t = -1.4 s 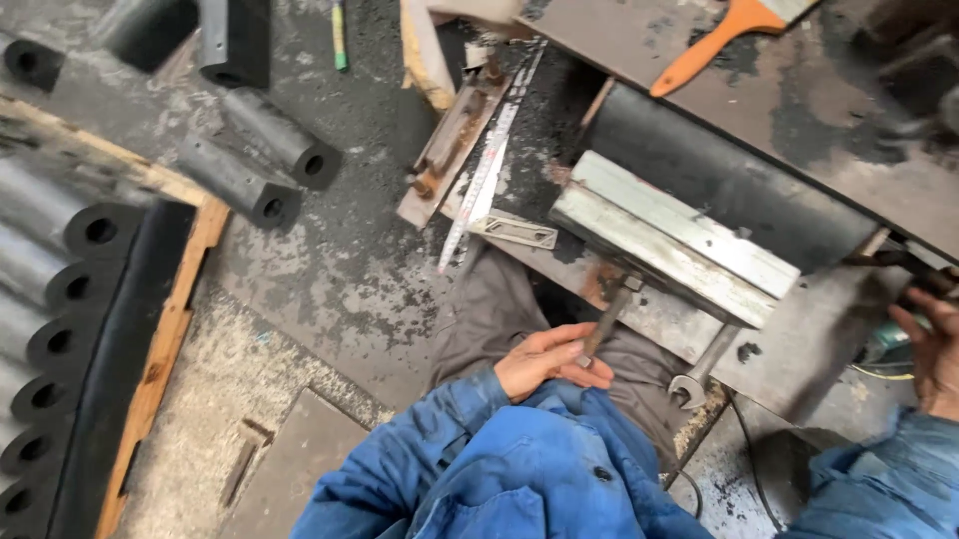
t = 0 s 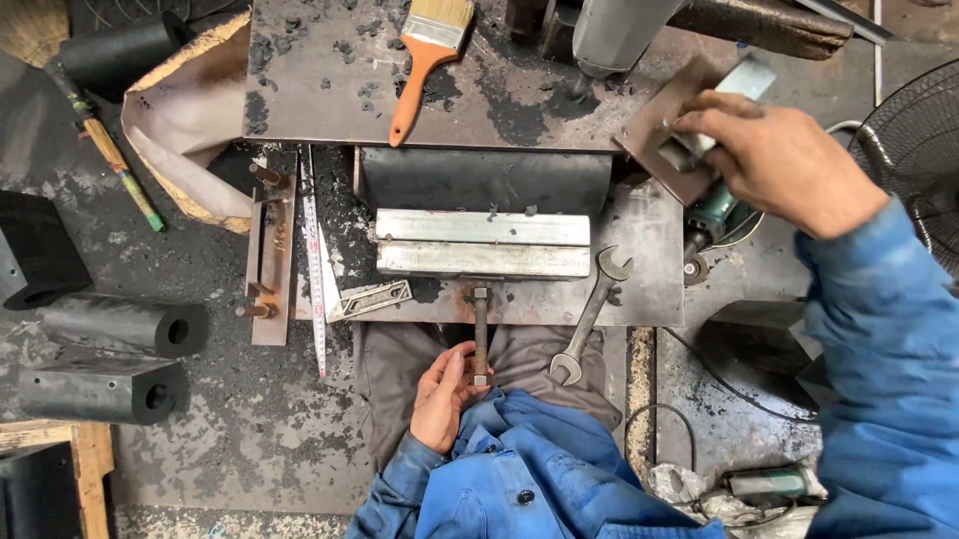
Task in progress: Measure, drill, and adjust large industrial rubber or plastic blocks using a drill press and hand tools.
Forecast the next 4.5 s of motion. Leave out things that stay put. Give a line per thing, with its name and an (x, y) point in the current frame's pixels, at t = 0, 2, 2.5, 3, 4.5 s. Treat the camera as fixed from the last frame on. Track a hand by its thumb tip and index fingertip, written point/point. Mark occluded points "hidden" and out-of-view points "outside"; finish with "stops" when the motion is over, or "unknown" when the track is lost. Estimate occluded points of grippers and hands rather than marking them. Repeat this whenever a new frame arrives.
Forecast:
weathered wooden beam: (749, 22) hidden hidden (528, 88) hidden
right hand: (718, 158)/(690, 118) (799, 11)/(758, 26) unknown

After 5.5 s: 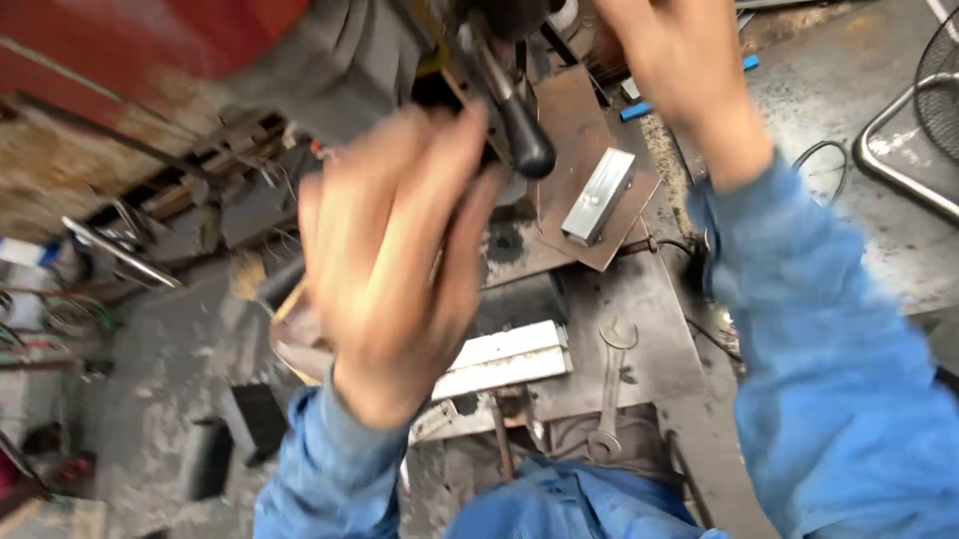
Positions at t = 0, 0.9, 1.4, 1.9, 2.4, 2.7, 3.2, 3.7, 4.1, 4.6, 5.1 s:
silver metal drilling jig: (502, 359) (502, 359) (513, 374) (510, 386) (525, 401) (541, 420) (474, 406) (313, 281) (302, 292) stops
large open-end wrench: (611, 389) (611, 389) (611, 389) (604, 419) (649, 359) (632, 348) (671, 374) (612, 411) stops
long black rubber block with two holes: (517, 307) (517, 307) (517, 307) (517, 307) (517, 307) (517, 307) (502, 320) (488, 334) (521, 332) (609, 391) (604, 400)
left hand: (483, 177)/(464, 137) (436, 454)/(411, 442) (445, 419)/(439, 406) (500, 427)/(452, 393) (536, 441)/(511, 384) (553, 462)/(532, 404) (475, 480)/(421, 396) (329, 293)/(270, 275) (476, 389)/(455, 366) (548, 392)/(535, 346) (484, 364)/(469, 343)

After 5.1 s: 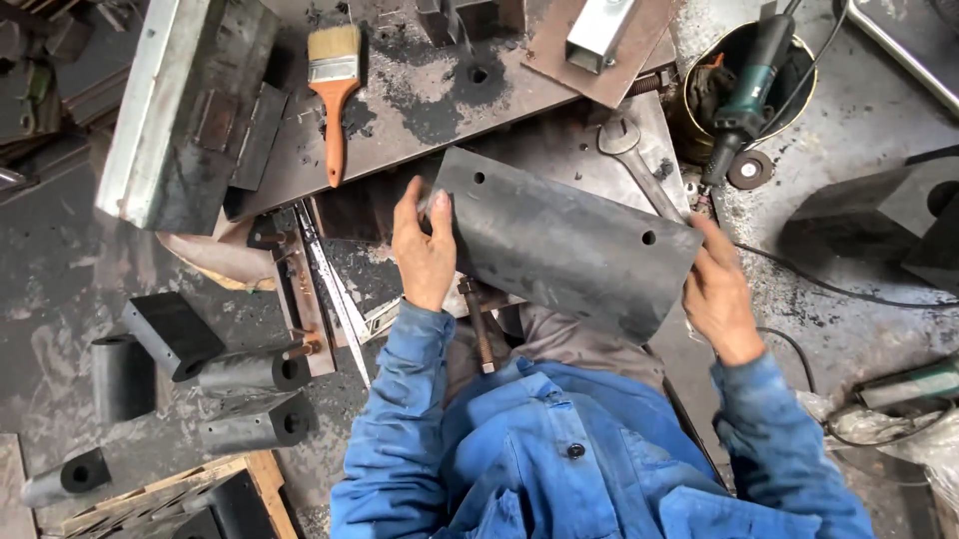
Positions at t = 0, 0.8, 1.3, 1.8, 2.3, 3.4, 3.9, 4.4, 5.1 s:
large open-end wrench: (647, 183) (652, 165) (613, 119) stops
long black rubber block with two holes: (562, 244) (540, 235) (559, 227) (546, 226) (500, 234) (514, 240) (543, 231) (569, 229) (572, 235)
white measuring tape strip: (337, 307) (337, 307) (337, 307) (337, 307) (337, 307) (302, 328) (322, 329) (247, 226) (649, 102)
left hand: (437, 199)/(414, 180) (417, 189)/(417, 182) (415, 187)/(426, 182) (427, 205)/(433, 185) (366, 310)/(339, 300) (380, 416)/(387, 405) (437, 411)/(443, 404) (445, 405)/(455, 404) (433, 180)/(427, 176)
right hand: (687, 263)/(691, 231) (675, 238)/(681, 207) (675, 182)/(680, 157) (667, 245)/(703, 199) (558, 241)/(595, 182) (656, 245)/(673, 210) (657, 230)/(705, 187) (670, 228)/(714, 187) (686, 249)/(735, 218)

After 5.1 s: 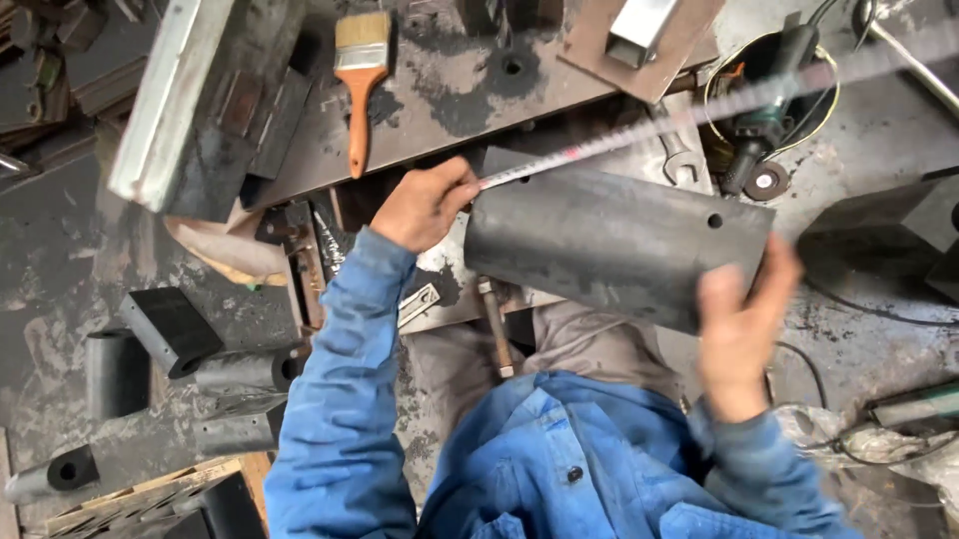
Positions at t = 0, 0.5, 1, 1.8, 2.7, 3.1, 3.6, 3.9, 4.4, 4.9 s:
long black rubber block with two holes: (617, 243) (617, 230) (624, 225) (634, 218) (634, 223) (636, 225) (637, 225) (633, 226) (623, 234) (612, 227)
white measuring tape strip: (689, 117) (617, 110) (702, 199) (667, 149) (667, 159) (670, 160) (669, 162) (666, 161) (663, 171) (652, 173)
left hand: (472, 187)/(466, 183) (473, 203)/(466, 205) (476, 220)/(471, 217) (467, 214)/(468, 208) (469, 217)/(469, 213) (470, 218)/(471, 214) (469, 218)/(469, 215) (467, 220)/(468, 216) (473, 222)/(473, 215) (461, 220)/(463, 214)
right hand: (728, 262)/(779, 233) (711, 236)/(770, 191) (742, 191)/(756, 149) (789, 120)/(777, 130) (790, 135)/(779, 132) (794, 139)/(784, 142) (794, 138)/(780, 140) (789, 140)/(776, 146) (784, 147)/(775, 154) (777, 147)/(769, 146)

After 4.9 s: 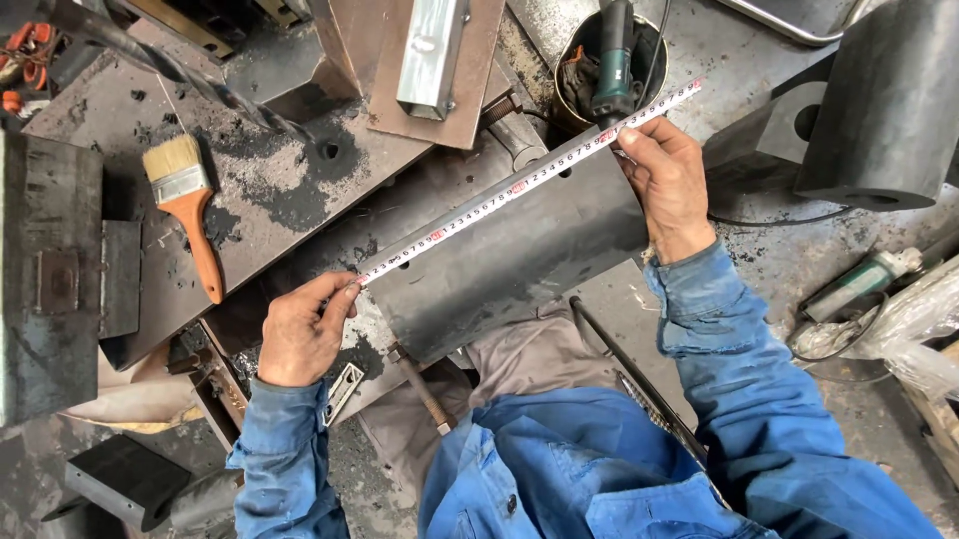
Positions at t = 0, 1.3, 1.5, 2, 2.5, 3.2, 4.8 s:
white measuring tape strip: (527, 183) (499, 186) (500, 185) (487, 174) (170, 493) (312, 420) (176, 436)
green electric die grinder: (614, 63) (614, 63) (614, 63) (614, 63) (608, 79) (622, 81) (382, 288)
left hand: (353, 289)/(355, 280) (349, 287)/(350, 279) (346, 286)/(349, 279) (338, 290)/(338, 280) (314, 484)/(319, 474) (308, 429)/(297, 435) outside
right hand: (627, 133)/(620, 133) (627, 126)/(617, 125) (633, 120)/(627, 126) (630, 110)/(623, 112) (620, 161)/(637, 158) (631, 164)/(635, 177) (381, 441)/(408, 299)

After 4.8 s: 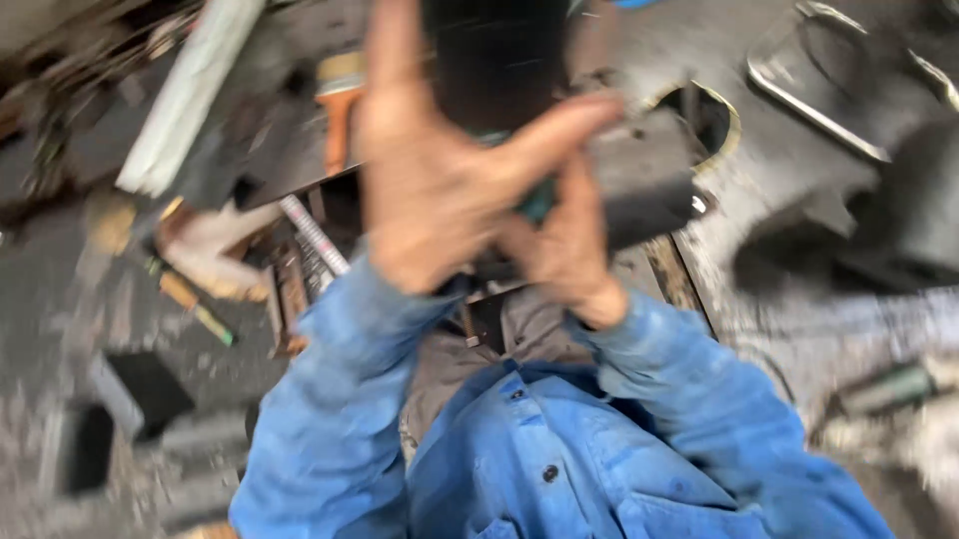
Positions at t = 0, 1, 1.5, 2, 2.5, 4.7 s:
green electric die grinder: (509, 135) (512, 65) (535, 64) (524, 56) stops
left hand: (595, 114)/outside (499, 53)/(534, 9) (559, 69)/(513, 34) (512, 56)/(534, 26) (504, 60)/(535, 30) (542, 64)/(474, 20)
right hand: (485, 218)/(534, 126) (487, 193)/(477, 178) (493, 197)/(489, 159) (496, 188)/(489, 172) (494, 194)/(486, 182) (492, 200)/(486, 187)

